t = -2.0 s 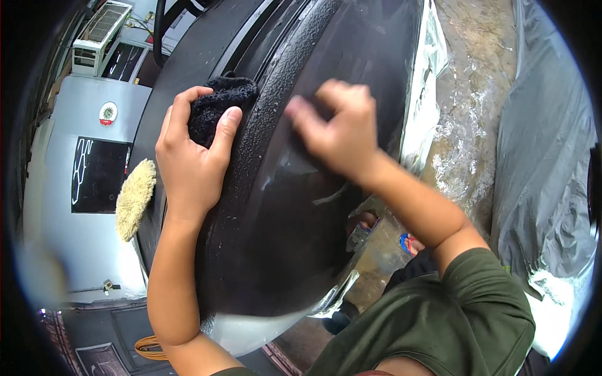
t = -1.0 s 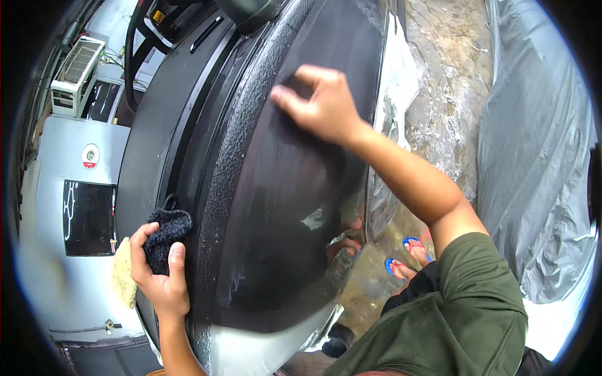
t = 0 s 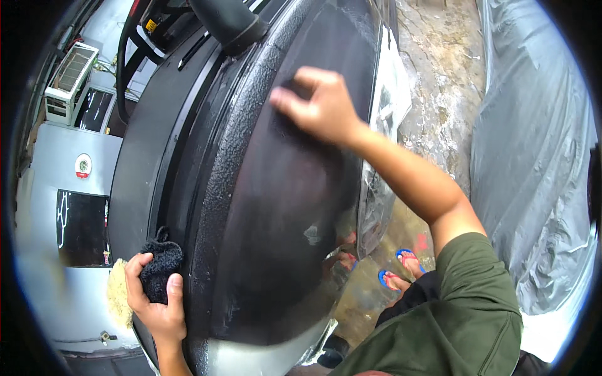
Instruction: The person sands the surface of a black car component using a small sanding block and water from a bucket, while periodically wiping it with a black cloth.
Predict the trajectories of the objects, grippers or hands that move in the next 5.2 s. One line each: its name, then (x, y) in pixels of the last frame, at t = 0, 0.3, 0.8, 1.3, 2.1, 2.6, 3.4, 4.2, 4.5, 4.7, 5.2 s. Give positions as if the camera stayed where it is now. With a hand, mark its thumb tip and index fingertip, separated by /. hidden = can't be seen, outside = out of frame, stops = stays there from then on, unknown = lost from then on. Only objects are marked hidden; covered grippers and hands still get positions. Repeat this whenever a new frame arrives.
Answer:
black fluffy cloth: (161, 265) (162, 253) (164, 253) (162, 256) (159, 261) (165, 238) outside (438, 344) (406, 358) (384, 356) (382, 336)
small dark sanding block: (296, 90) (296, 96) (300, 80) (292, 96) (306, 57) (299, 106) (362, 346) (347, 335) (343, 332) (339, 334) (332, 331)
left hand: (172, 278)/(147, 259) (175, 269)/(149, 248) (175, 268)/(149, 247) (174, 269)/(149, 248) (171, 276)/(144, 253) (181, 248)/(153, 228) outside (436, 341)/(438, 342) (404, 357)/(407, 358) (382, 357)/(386, 355) (376, 336)/(384, 334)
right hand: (273, 97)/(286, 91) (273, 102)/(293, 98) (275, 87)/(294, 83) (271, 105)/(281, 97) (286, 62)/(297, 56) (279, 110)/(296, 114) (364, 347)/(354, 342) (349, 324)/(344, 322) (350, 331)/(349, 330) (346, 334)/(345, 332) (331, 331)/(325, 329)

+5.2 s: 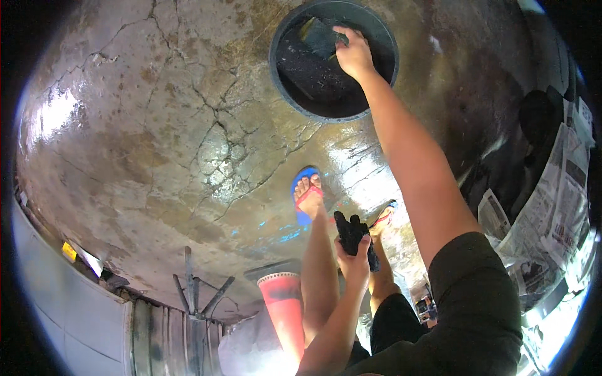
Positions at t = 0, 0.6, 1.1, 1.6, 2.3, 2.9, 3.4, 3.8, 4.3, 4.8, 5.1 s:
black fluffy cloth: (355, 238) (359, 233) (358, 232) (355, 230) (361, 230) (361, 229) (362, 227) (364, 227) (354, 226) (343, 211) (372, 203)
gray sandpaper strip: hidden hidden hidden hidden hidden hidden hidden hidden (324, 83) (364, 61) (360, 69)
left hand: (366, 235)/(349, 232) (371, 231)/(354, 227) (369, 232)/(353, 227) (367, 230)/(351, 226) (373, 231)/(359, 228) (373, 229)/(357, 225) (376, 228)/(359, 224) (378, 232)/(361, 224) (364, 224)/(349, 221) (350, 210)/(334, 202) (380, 202)/(364, 196)
right hand: (333, 40)/(341, 29) (310, 56)/(302, 75) (323, 73)/(323, 44) (315, 63)/(309, 57) (303, 79)/(301, 70) (325, 41)/(328, 37) (333, 49)/(328, 52) (303, 61)/(288, 37) (322, 79)/(322, 70) (366, 58)/(359, 52) (371, 67)/(361, 53)

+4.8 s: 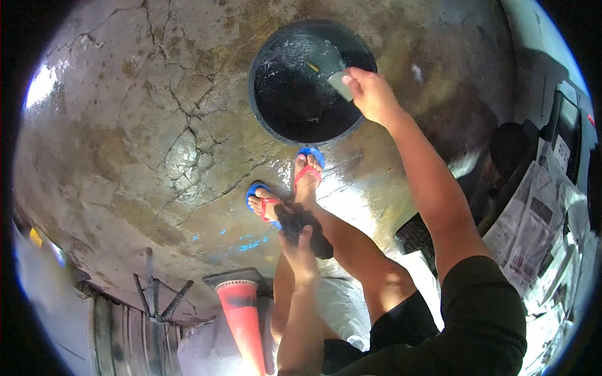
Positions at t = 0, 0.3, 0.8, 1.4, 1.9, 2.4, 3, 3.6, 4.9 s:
black fluffy cloth: (302, 228) (331, 223) (329, 218) (334, 220) (335, 219) (323, 233) (389, 255) (526, 288) (514, 364)
small dark sanding block: hidden hidden hidden hidden hidden (311, 63) (362, 153) hidden (491, 363)
gray sandpaper strip: (341, 85) (337, 94) (326, 129) (326, 129) (326, 129) (326, 129) (326, 129) hidden hidden
olive green sandpaper sheet: hidden hidden hidden (295, 74) (349, 120) (307, 59) (344, 148) hidden (493, 363)
left hand: (309, 228)/(293, 219) (339, 223)/(324, 215) (339, 223)/(322, 212) (346, 222)/(328, 214) (346, 222)/(327, 213) (334, 238)/(310, 215) (269, 81)/(257, 60) unknown
right hand: (345, 82)/(339, 74) (348, 92)/(341, 78) (330, 154)/(338, 148) (303, 69)/(306, 66) (357, 116)/(356, 108) (312, 88)/(296, 66) (352, 147)/(354, 141) (412, 335)/(415, 310) (493, 360)/(495, 364)

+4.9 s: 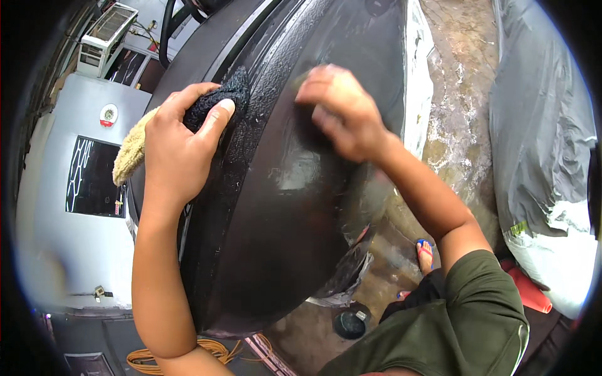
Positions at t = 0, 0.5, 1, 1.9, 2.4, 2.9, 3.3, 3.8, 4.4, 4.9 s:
black fluffy cloth: (216, 103) (213, 114) (223, 89) (223, 91) (228, 88) (232, 97) (227, 106) (259, 44) (279, 17) (285, 9)
small dark sanding block: (315, 89) (320, 66) (321, 71) (314, 77) (315, 74) (318, 63) (303, 106) (306, 84) (337, 23) (342, 10)
olive green sandpaper sheet: (306, 80) (310, 62) (315, 69) (310, 70) (311, 67) (317, 52) (292, 99) (299, 76) (336, 15) (340, 3)
left hand: (223, 107)/(209, 95) (225, 122)/(211, 103) (229, 87)/(218, 81) (224, 91)/(213, 82) (232, 88)/(220, 76) (237, 112)/(221, 86) (232, 124)/(217, 93) (264, 50)/(249, 41) (284, 17)/(265, 14) (292, 10)/(275, 8)
right hand: (315, 129)/(301, 107) (318, 99)/(306, 81) (327, 101)/(319, 86) (318, 112)/(302, 88) (316, 108)/(304, 84) (317, 99)/(305, 74) (310, 148)/(293, 124) (318, 121)/(301, 96) (335, 46)/(328, 29) (343, 29)/(335, 14)

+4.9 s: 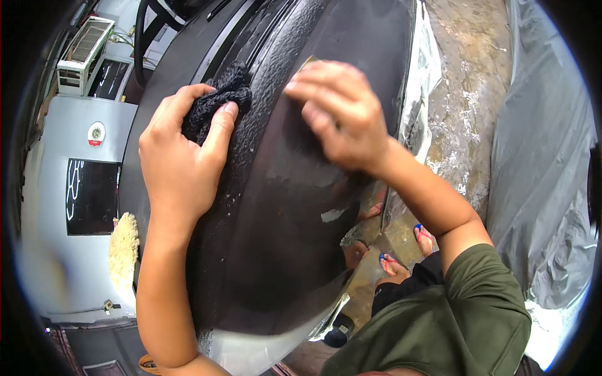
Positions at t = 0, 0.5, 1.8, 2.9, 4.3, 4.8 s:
black fluffy cloth: (218, 102) (229, 81) (218, 95) (208, 108) (312, 1) (250, 50)
small dark sanding block: (309, 80) (322, 43) (333, 12) outside hidden hidden
olive green sandpaper sheet: (305, 68) (319, 33) (330, 6) outside hidden hidden
left hand: (226, 108)/(206, 97) (237, 89)/(221, 75) (217, 114)/(205, 91) (212, 124)/(196, 104) (321, 8)/outside (264, 58)/(248, 41)
right hand: (309, 115)/(295, 94) (320, 81)/(310, 60) (341, 35)/(323, 30) outside (375, 13)/(389, 6) (343, 44)/(356, 18)

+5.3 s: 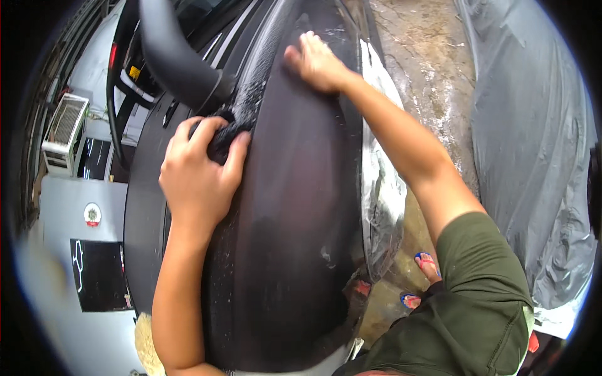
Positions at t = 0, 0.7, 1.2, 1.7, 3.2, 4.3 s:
black fluffy cloth: (223, 134) (193, 329) (190, 332) (184, 332) (175, 327) (173, 327)
olive green sandpaper sheet: hidden (263, 241) hidden hidden (321, 192) hidden
left hand: (240, 137)/(219, 126) (208, 336)/(185, 320) (198, 333)/(181, 318) (189, 332)/(176, 321) (181, 327)/(167, 316) (176, 342)/(159, 322)
right hand: (282, 59)/(303, 38) (253, 321)/(246, 251) (240, 214)/(268, 141) (235, 283)/(246, 196) (317, 175)/(291, 158) (264, 153)/(252, 159)

